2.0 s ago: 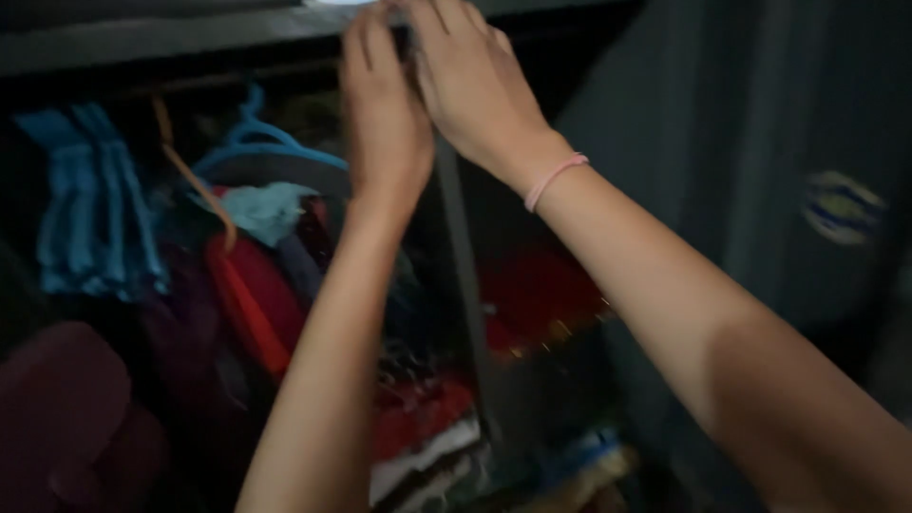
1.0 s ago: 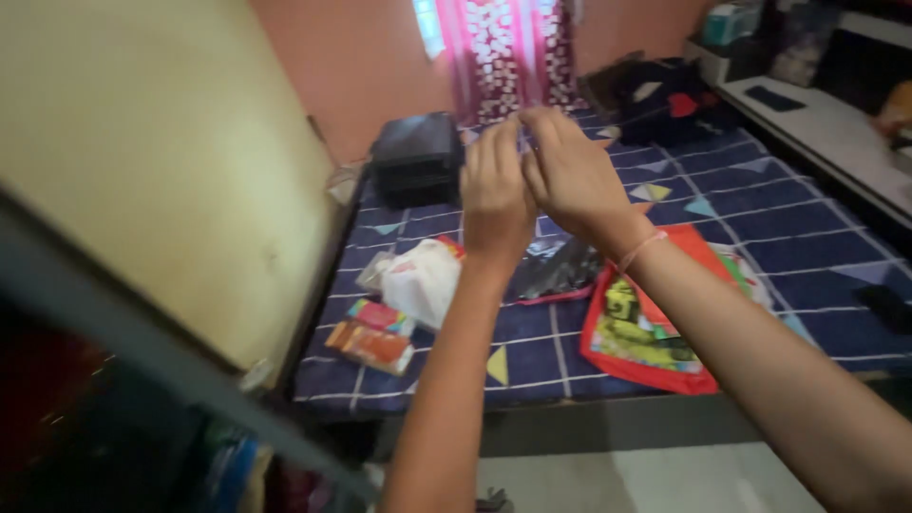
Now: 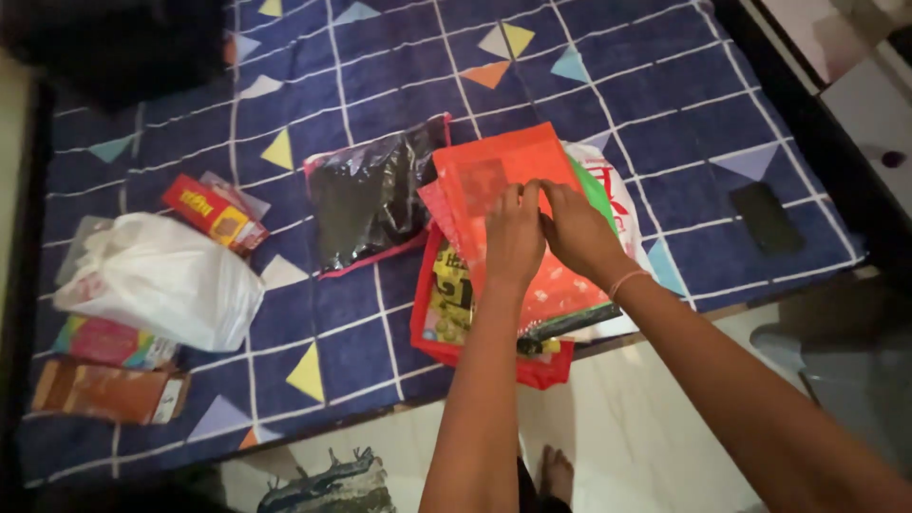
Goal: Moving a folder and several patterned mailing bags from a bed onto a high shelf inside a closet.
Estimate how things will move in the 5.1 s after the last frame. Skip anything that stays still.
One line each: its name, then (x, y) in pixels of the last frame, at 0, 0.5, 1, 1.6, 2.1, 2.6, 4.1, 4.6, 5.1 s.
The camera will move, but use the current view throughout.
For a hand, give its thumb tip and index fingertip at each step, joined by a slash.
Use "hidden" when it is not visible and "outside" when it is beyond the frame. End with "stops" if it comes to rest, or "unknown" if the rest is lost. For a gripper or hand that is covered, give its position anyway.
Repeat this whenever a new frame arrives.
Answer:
orange patterned mailing bag: (524, 225) (524, 225) (535, 231) (547, 228) (539, 218) (531, 215) (506, 174) (538, 165) (567, 154)
left hand: (537, 212)/(538, 184) (523, 253)/(506, 212) (520, 244)/(470, 200) (510, 214)/(472, 201) (507, 212)/(500, 199) (501, 209)/(479, 198) (444, 136)/(440, 122) (449, 136)/(430, 117) (510, 112)/(459, 76)
right hand: (542, 220)/(543, 187) (536, 257)/(542, 220) (545, 257)/(597, 208) (529, 283)/(557, 218) (545, 252)/(566, 209) (596, 189)/(614, 193) (583, 50)/(586, 53) (593, 59)/(580, 50) (579, 63)/(604, 85)

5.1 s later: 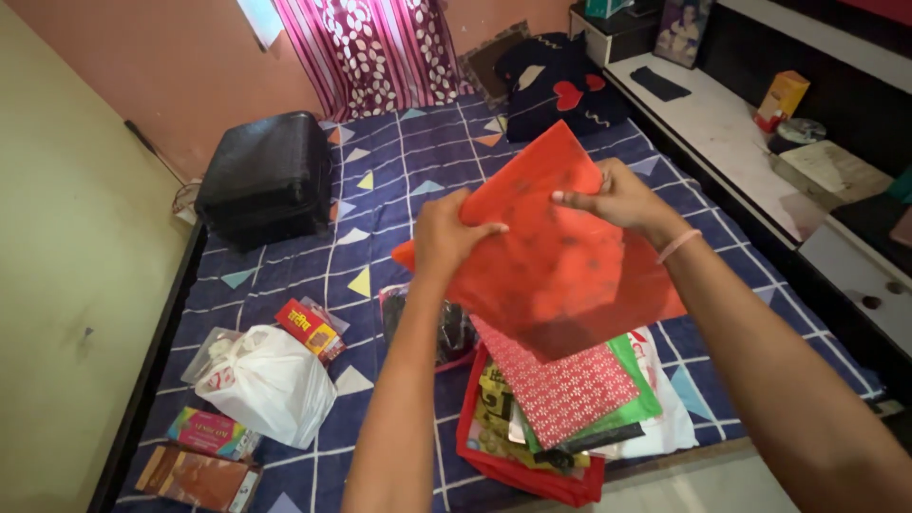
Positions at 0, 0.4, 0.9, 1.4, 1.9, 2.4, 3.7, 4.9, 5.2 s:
orange patterned mailing bag: (544, 254) (539, 258) (519, 264) (524, 241) (532, 250) (539, 256) (163, 417) hidden hidden
left hand: (510, 231)/(472, 208) (502, 224)/(483, 221) (477, 220)/(464, 240) (491, 188)/(490, 204) (506, 199)/(494, 207) (492, 215)/(463, 218) outside unknown
right hand: (557, 197)/(578, 210) (544, 203)/(550, 212) (549, 207)/(568, 182) (537, 216)/(554, 173) (544, 185)/(557, 126) (555, 183)/(564, 186) (182, 330)/(172, 298) unknown

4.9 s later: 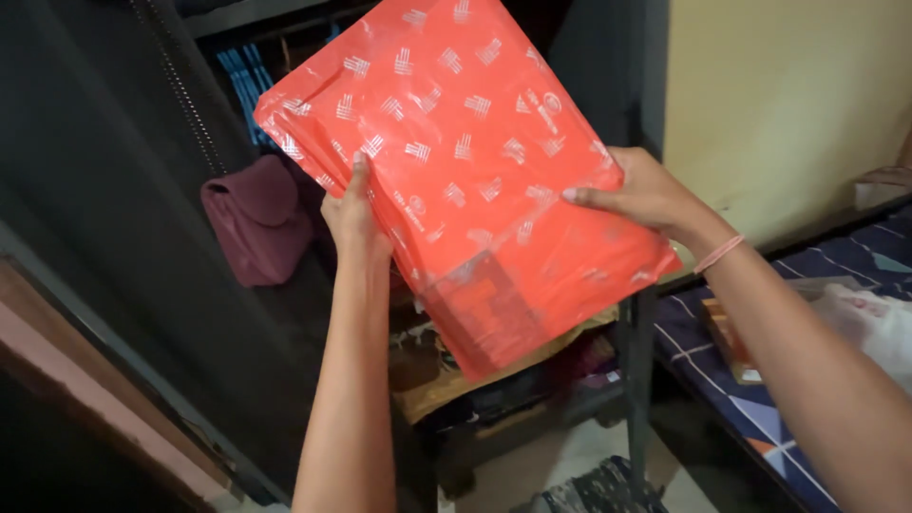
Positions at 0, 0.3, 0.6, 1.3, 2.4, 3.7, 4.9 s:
orange patterned mailing bag: (463, 178) (442, 132) (430, 75) outside outside outside outside
left hand: (360, 156)/(360, 149) (353, 115)/(349, 110) (343, 66)/(337, 62) outside outside outside outside
right hand: (567, 196)/(564, 172) (571, 141)/(583, 149) (555, 71)/(562, 65) (473, 9)/outside outside outside outside

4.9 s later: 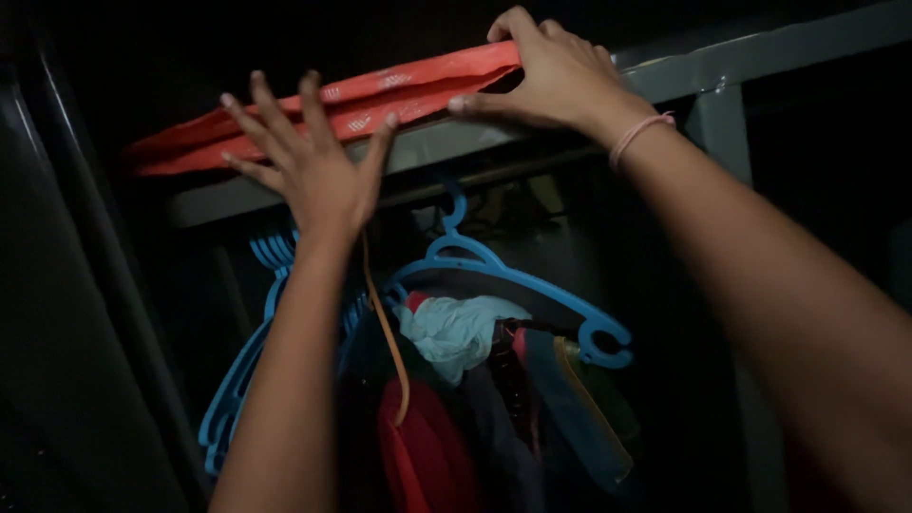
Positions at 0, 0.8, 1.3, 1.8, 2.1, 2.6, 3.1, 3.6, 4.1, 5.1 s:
orange patterned mailing bag: (349, 107) (356, 81) (351, 82) (361, 76) (360, 81) (359, 84) (348, 79) (352, 73) stops
left hand: (379, 116)/(299, 74) (336, 112)/(312, 77) (317, 102)/(312, 77) (317, 111)/(309, 86) (327, 120)/(308, 97) (336, 123)/(304, 91) (292, 108)/(172, 92) (262, 108)/(166, 96) (268, 109)/(234, 92) (282, 123)/(223, 100)
right hand: (461, 107)/(503, 40) (500, 31)/(514, 13) (514, 35)/(507, 16) (528, 17)/(532, 16) (500, 29)/(529, 14) (467, 56)/(518, 50) (475, 38)/(514, 10) (488, 42)/(512, 26) (499, 42)/(510, 27) (476, 64)/(501, 20)

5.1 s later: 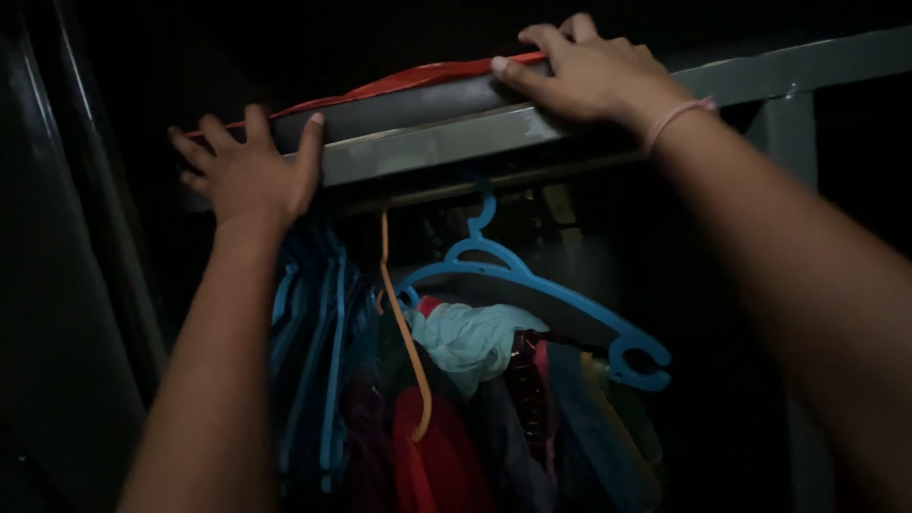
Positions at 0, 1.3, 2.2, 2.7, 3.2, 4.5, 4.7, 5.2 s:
orange patterned mailing bag: (388, 84) (393, 105) hidden hidden hidden hidden hidden hidden
left hand: (314, 128)/(256, 105) (466, 173)/(434, 123) (872, 179)/(767, 77) unknown
right hand: (509, 73)/(534, 31) (528, 149)/(534, 90) (858, 155)/(853, 54) unknown

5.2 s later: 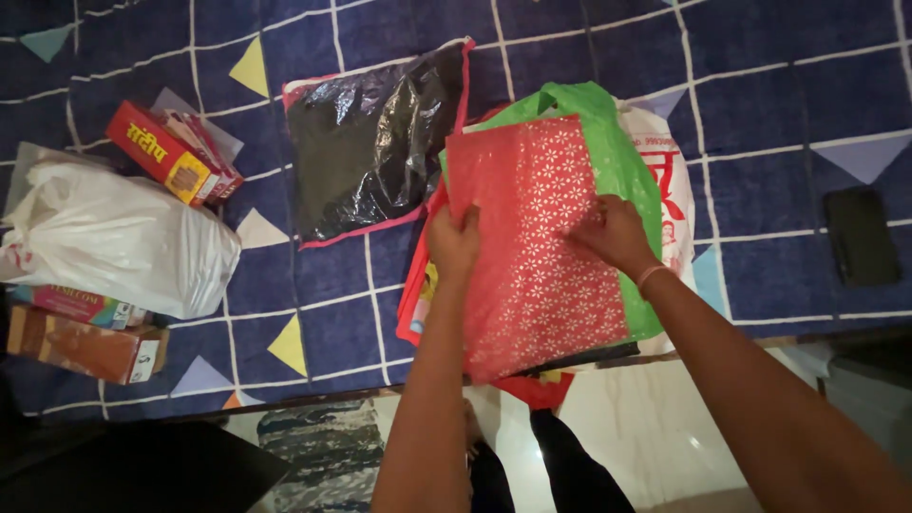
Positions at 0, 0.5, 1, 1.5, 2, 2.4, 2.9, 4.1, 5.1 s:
pink floral mailing bag: (530, 245) (530, 248) (411, 286) outside outside outside outside hidden hidden
left hand: (477, 208)/(465, 203) (486, 202)/(477, 209) (349, 214)/(358, 242) (96, 436)/(143, 405) outside outside outside unknown
right hand: (564, 234)/(599, 197) (470, 178)/(484, 158) (416, 180)/(472, 156) (288, 263)/(310, 203) outside outside outside outside unknown

